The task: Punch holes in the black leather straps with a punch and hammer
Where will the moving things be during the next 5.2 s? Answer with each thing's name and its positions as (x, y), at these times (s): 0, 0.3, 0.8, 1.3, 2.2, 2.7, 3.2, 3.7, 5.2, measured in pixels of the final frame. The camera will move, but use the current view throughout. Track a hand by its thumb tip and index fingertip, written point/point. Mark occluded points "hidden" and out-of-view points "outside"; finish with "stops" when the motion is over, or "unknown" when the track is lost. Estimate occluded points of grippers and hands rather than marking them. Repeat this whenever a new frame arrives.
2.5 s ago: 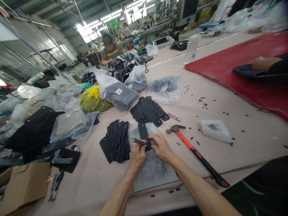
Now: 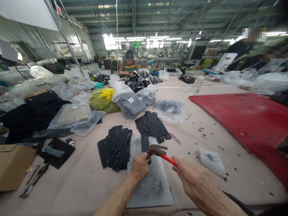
metal hole punch: (148, 157) (147, 157) (141, 152) (133, 158) (132, 160) (130, 159) (107, 180) outside outside
pink thread snips: (176, 139) (176, 139) (176, 139) (176, 139) (176, 139) (172, 136) (179, 133) (103, 210) outside
left hand: (146, 159)/(149, 159) (146, 159)/(149, 157) (143, 154)/(146, 153) (138, 159)/(140, 157) (136, 161)/(139, 159) (137, 160)/(138, 158) (113, 178)/(114, 179) outside outside
right hand: (175, 168)/(171, 164) (182, 162)/(180, 165) (151, 160)/(147, 154) (146, 160)/(150, 149) (151, 152)/(151, 150) (174, 133)/(176, 133) (174, 132)/(176, 136) outside outside

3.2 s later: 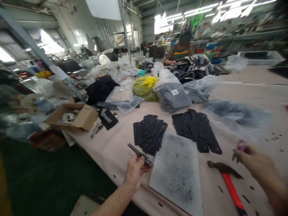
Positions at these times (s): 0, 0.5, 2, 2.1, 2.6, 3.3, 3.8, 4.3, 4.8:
metal hole punch: (140, 155) (113, 179) (97, 183) (95, 183) (93, 181) (87, 181) (90, 181) stops
pink thread snips: (239, 150) (127, 175) (114, 181) (115, 182) (118, 183) (124, 176) (118, 177) (100, 185) (98, 185)
left hand: (146, 156)/(145, 158) (114, 176)/(116, 178) (99, 179)/(104, 182) (97, 179)/(103, 182) (94, 180)/(101, 181) (90, 179)/(94, 179) (91, 182)/(92, 177) (93, 182)/(95, 178) (93, 182)/(95, 179)
right hand: (232, 145)/(234, 151) (121, 180)/(119, 178) (105, 184)/(103, 184) (105, 185)/(103, 184) (106, 186)/(103, 185) (112, 181)/(114, 177) (107, 182)/(108, 176) (90, 186)/(84, 187) (90, 183)/(85, 187)

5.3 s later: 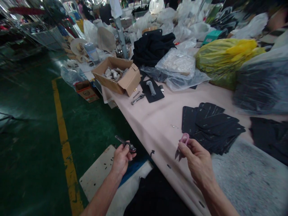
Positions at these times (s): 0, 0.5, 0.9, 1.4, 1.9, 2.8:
metal hole punch: (126, 143) (133, 149) (133, 148) (187, 168) outside outside
pink thread snips: (182, 145) (177, 140) stops
left hand: (131, 144)/(130, 143) (132, 151)/(133, 147) (134, 150)/(138, 146) (185, 186)/(189, 180) (220, 211)/(221, 193) outside
right hand: (180, 143)/(179, 142) (168, 151)/(165, 142) (151, 165)/(147, 155) (197, 167)/(183, 160) outside outside

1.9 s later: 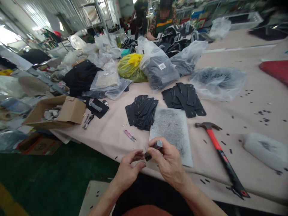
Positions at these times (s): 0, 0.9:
metal hole punch: (153, 151) (189, 149)
left hand: (144, 164)/(143, 152) (174, 154)/(174, 153)
right hand: (150, 148)/(149, 149) (193, 142)/(191, 143)

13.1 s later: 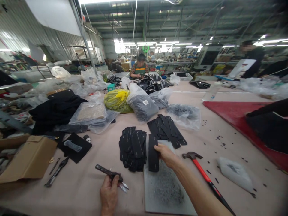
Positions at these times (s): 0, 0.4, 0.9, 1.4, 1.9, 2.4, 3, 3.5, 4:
metal hole punch: (108, 173) (117, 169) (160, 152) (163, 150) (162, 153) (162, 153) (164, 155) stops
black leather strap: (153, 173) (172, 180) (173, 178) stops
left hand: (119, 175)/(117, 174) (129, 173)/(126, 171) (168, 161)/(167, 158) (168, 156)/(169, 154) (168, 159)/(169, 157) (168, 159)/(170, 158) stops

